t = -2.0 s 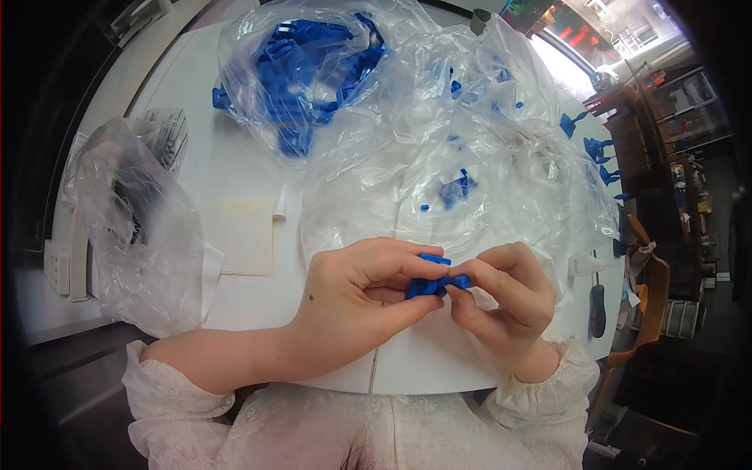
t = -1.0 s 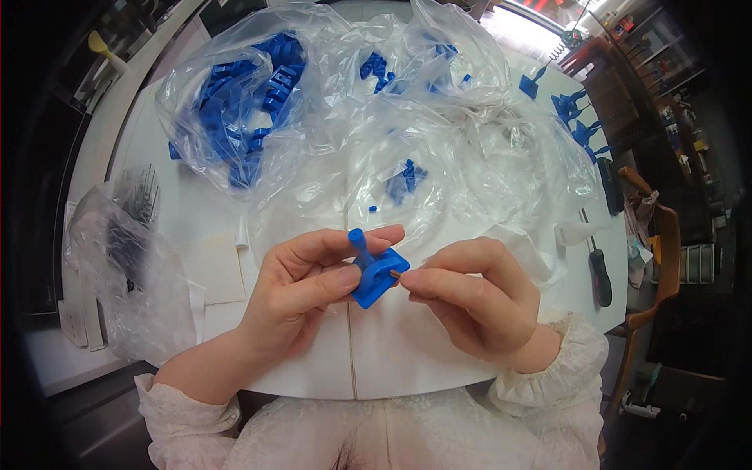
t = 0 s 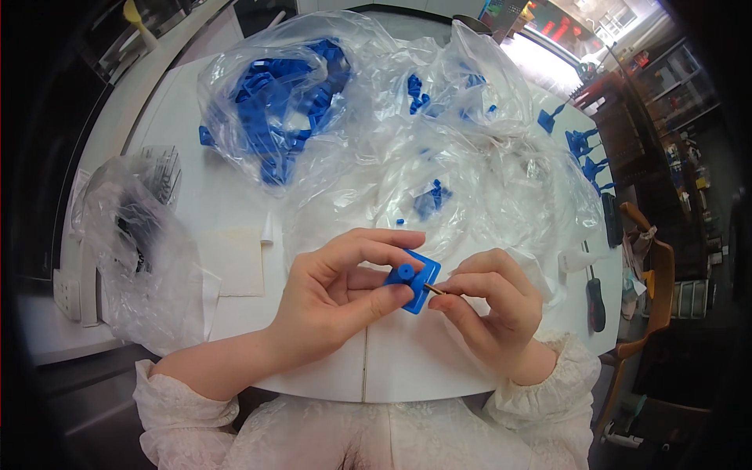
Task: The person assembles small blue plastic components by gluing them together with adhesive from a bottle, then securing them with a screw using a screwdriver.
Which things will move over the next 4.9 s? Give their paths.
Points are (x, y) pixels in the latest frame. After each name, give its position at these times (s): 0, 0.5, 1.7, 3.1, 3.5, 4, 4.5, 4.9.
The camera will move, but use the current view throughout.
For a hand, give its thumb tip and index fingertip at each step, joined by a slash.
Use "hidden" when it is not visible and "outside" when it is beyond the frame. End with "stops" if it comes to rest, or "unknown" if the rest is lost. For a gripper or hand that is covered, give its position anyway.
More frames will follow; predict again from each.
blue plastic base with pivoting stem: (412, 281) (413, 278) (414, 287) (422, 294) (426, 299) (416, 286) (401, 296) (407, 300)
left hand: (399, 289)/(415, 265) (405, 299)/(427, 267) (406, 295)/(423, 275) (410, 296)/(405, 238) (422, 333)/(413, 263) (404, 311)/(403, 273) (387, 313)/(395, 260) (392, 314)/(403, 266)
right hand: (432, 302)/(446, 284) (439, 299)/(447, 282) (437, 306)/(442, 289) (433, 306)/(428, 272) (441, 304)/(439, 281) (431, 297)/(434, 271) (529, 198)/(528, 180) (507, 185)/(506, 180)

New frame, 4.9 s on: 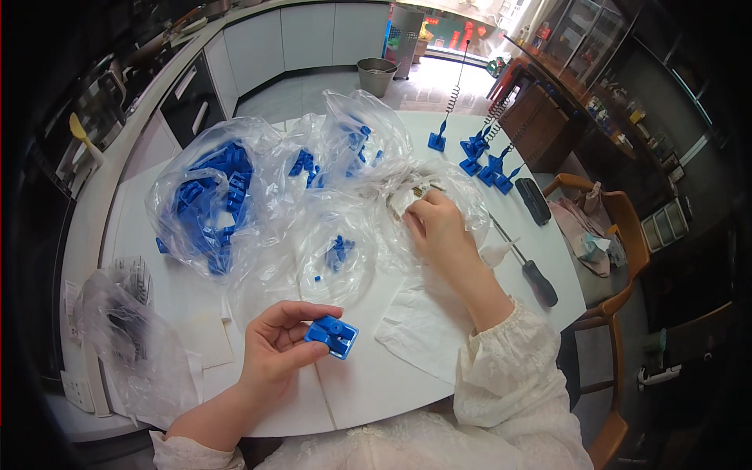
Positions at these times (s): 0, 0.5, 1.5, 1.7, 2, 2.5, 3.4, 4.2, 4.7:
blue plastic base with pivoting stem: (333, 336) (337, 328) (339, 331) (339, 332) (336, 331) (335, 329) (297, 291) (267, 269) (237, 252)
long brass screw: hidden hidden hidden hidden hidden hidden hidden (268, 275) (245, 254)
screwdriver with black and red handle: (526, 263) (526, 263) (526, 263) (526, 263) (526, 263) (526, 263) (526, 263) (598, 284) (371, 257)
left hand: (324, 349)/(321, 311) (326, 340)/(328, 305) (329, 345)/(329, 312) (330, 345)/(330, 307) (332, 345)/(335, 301) (330, 340)/(335, 297) (285, 307)/(291, 275) (269, 287)/(261, 261) (246, 273)/(226, 245)
right hand: (411, 214)/(409, 210) (402, 202)/(399, 196) (354, 316)/(348, 308) (357, 319)/(353, 312) (359, 322)/(350, 313) (356, 321)/(346, 308) (552, 214)/(561, 200) (593, 283)/(601, 275) (450, 271)/(472, 251)

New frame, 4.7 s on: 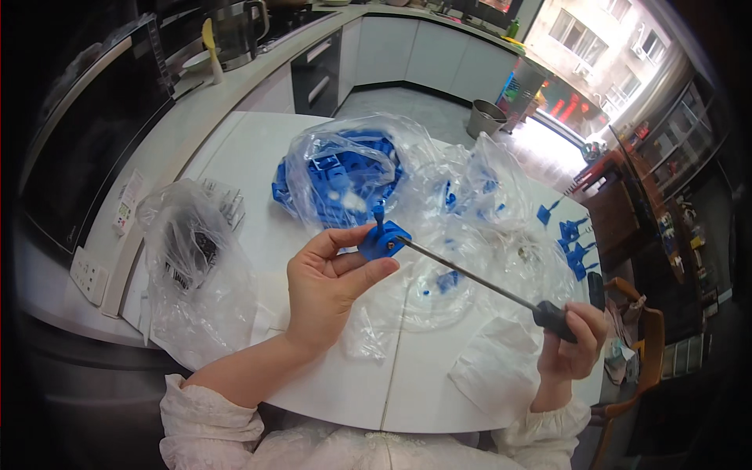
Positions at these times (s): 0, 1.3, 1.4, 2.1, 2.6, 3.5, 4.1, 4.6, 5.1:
blue plastic base with pivoting stem: (383, 240) (376, 240) (376, 241) (371, 237) (355, 224) (350, 219) (355, 222) (359, 227) hidden
long brass screw: (390, 246) (387, 248) (386, 248) (382, 245) (365, 231) (361, 226) (367, 228) (372, 232) hidden
screwdriver with black and red handle: (505, 294) (489, 305) (489, 305) (482, 307) (461, 291) (454, 279) (463, 270) (463, 283) (450, 281)
left hand: (386, 263)/(370, 228) (385, 265)/(367, 229) (385, 264)/(367, 229) (383, 261)/(363, 229) (369, 247)/(346, 218) (364, 241)/(343, 215) (367, 240)/(346, 216) (372, 245)/(351, 218) unknown
right hand: (542, 324)/(568, 315) (530, 329)/(551, 320) (530, 329)/(551, 320) (522, 338)/(542, 326) (507, 334)/(538, 308) (537, 306)/(537, 286) (532, 312)/(528, 285) (551, 308)/(539, 289) (513, 319)/(515, 300)

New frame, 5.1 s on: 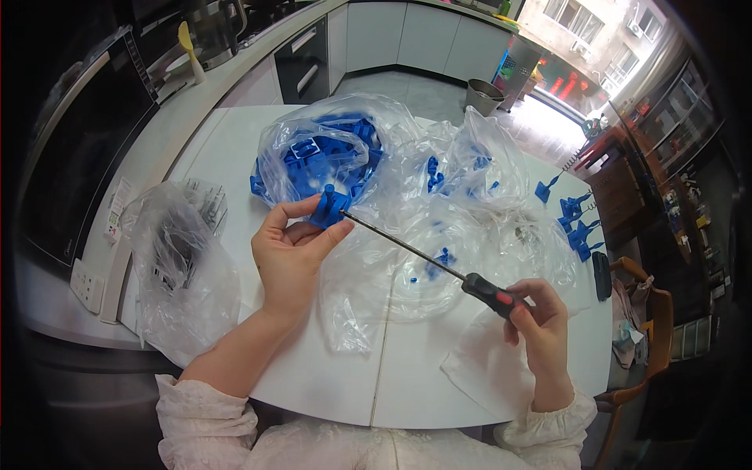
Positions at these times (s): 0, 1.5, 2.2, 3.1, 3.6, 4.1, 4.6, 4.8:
blue plastic base with pivoting stem: hidden (333, 209) (330, 206) (330, 202) stops
long brass screw: hidden (345, 214) (341, 212) (340, 209) (331, 203) (339, 207) (343, 211) (338, 206)
right hand: (511, 309)/(514, 288) (540, 303)/(533, 286) (534, 298)/(520, 287) (525, 303)/(517, 287) (499, 321)/(511, 287) (519, 303)/(525, 275) (536, 294)/(522, 278) (512, 304)/(518, 271)

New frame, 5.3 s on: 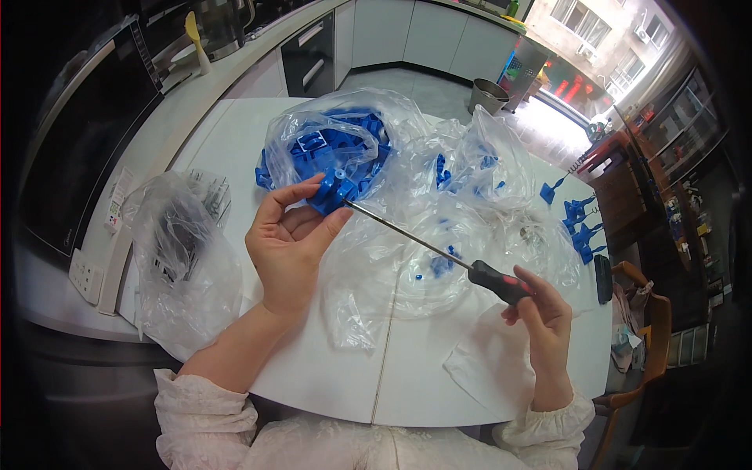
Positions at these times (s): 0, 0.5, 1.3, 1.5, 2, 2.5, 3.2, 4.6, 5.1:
blue plastic base with pivoting stem: (333, 194) (331, 192) (332, 192) (330, 192) (335, 197) (326, 189) (331, 193) (340, 206) (349, 206)
screwdriver with black and red handle: (449, 257) (450, 254) (448, 255) (445, 260) (450, 265) (440, 258) (447, 251) (443, 271) (429, 300)
left hand: (341, 214)/(314, 190) (341, 213)/(314, 191) (343, 212)/(317, 191) (341, 212)/(315, 190) (345, 216)/(320, 192) (337, 209)/(311, 189) (341, 211)/(316, 190) (334, 201)/(335, 193) (336, 205)/(341, 194)
right hand: (523, 296)/(522, 270) (517, 308)/(521, 278) (523, 306)/(524, 284) (519, 310)/(514, 295) (539, 293)/(524, 282) (516, 311)/(509, 297) (523, 303)/(524, 279) (525, 296)/(504, 289) (523, 300)/(501, 296)

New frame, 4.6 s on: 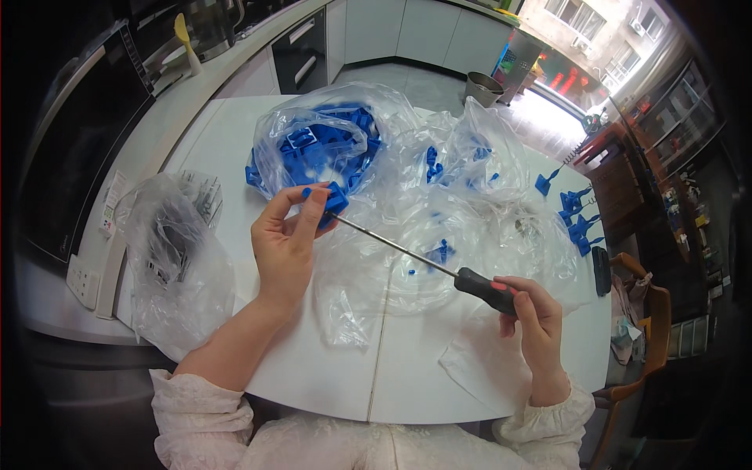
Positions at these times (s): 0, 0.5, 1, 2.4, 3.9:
blue plastic base with pivoting stem: (329, 202) (338, 202) (344, 211) (357, 229) (358, 232)
screwdriver with black and red handle: (437, 266) (423, 296) (479, 217) (480, 259) (479, 260)
left hand: (323, 197)/(324, 189) (326, 201)/(331, 190) (337, 215)/(341, 182) (347, 220)/(367, 205) (350, 224)/(367, 206)
right hand: (522, 290)/(500, 283) (520, 294)/(497, 290) (544, 277)/(519, 260) (548, 286)/(555, 269) (549, 288)/(554, 267)

